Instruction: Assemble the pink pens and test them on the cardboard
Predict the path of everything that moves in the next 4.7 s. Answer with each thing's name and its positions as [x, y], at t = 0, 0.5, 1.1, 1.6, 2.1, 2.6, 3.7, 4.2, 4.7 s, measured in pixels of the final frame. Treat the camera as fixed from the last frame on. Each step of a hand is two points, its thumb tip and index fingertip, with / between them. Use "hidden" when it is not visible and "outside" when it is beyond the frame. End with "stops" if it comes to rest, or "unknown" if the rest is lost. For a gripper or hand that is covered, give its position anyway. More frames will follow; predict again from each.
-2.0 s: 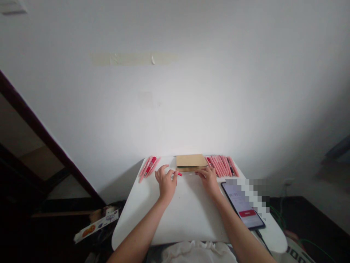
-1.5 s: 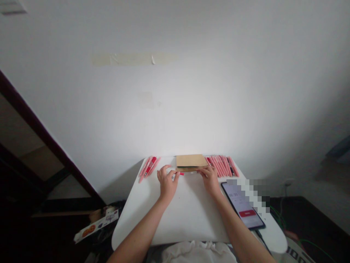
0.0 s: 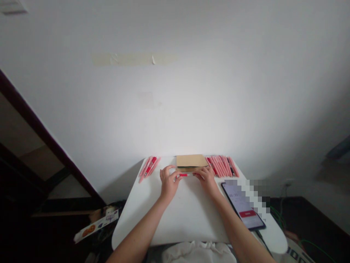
pen with red grip: [191, 175] [192, 173] [194, 171] [193, 172] [193, 172] [193, 171] [197, 171] stops
right hand: [196, 173]/[192, 174] [197, 172]/[193, 173] [199, 171]/[195, 171] [198, 171]/[195, 171] [198, 171]/[195, 171] [198, 172]/[195, 172] [204, 170]/[199, 170] stops

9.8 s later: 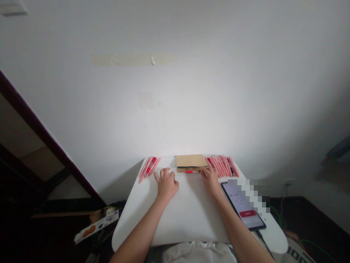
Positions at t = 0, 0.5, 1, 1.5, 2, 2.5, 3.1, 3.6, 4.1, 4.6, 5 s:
small metal spring: hidden [188, 182] [188, 182] [191, 182] [190, 182] [188, 183] [181, 177] [180, 175] hidden hidden hidden
left hand: [173, 182]/[175, 178] [177, 180]/[178, 179] [183, 183]/[185, 180] [191, 186]/[194, 181] [189, 185]/[192, 182] [186, 185]/[187, 183] [179, 178]/[180, 178] stops

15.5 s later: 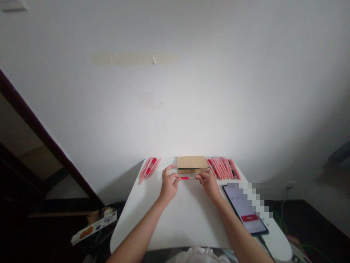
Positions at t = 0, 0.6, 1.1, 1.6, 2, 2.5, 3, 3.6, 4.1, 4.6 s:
pen with red grip: [192, 178] [192, 176] [195, 174] [206, 177] [207, 178] [207, 177] [207, 177] [207, 177] [206, 176] [206, 169]
left hand: [178, 177]/[179, 179] [179, 176]/[180, 175] [182, 179]/[182, 177] [183, 182]/[184, 180] [186, 190]/[187, 184] [186, 189]/[187, 184] [186, 190]/[187, 184] [186, 183]/[188, 175] [187, 182]/[186, 171] [185, 186]/[184, 178]
right hand: [196, 174]/[196, 178] [196, 175]/[195, 175] [199, 173]/[200, 172] [211, 165]/[208, 170] [215, 166]/[213, 176] [215, 166]/[214, 176] [216, 166]/[214, 175] [216, 164]/[212, 171] [213, 166]/[209, 167] [211, 166]/[205, 168]

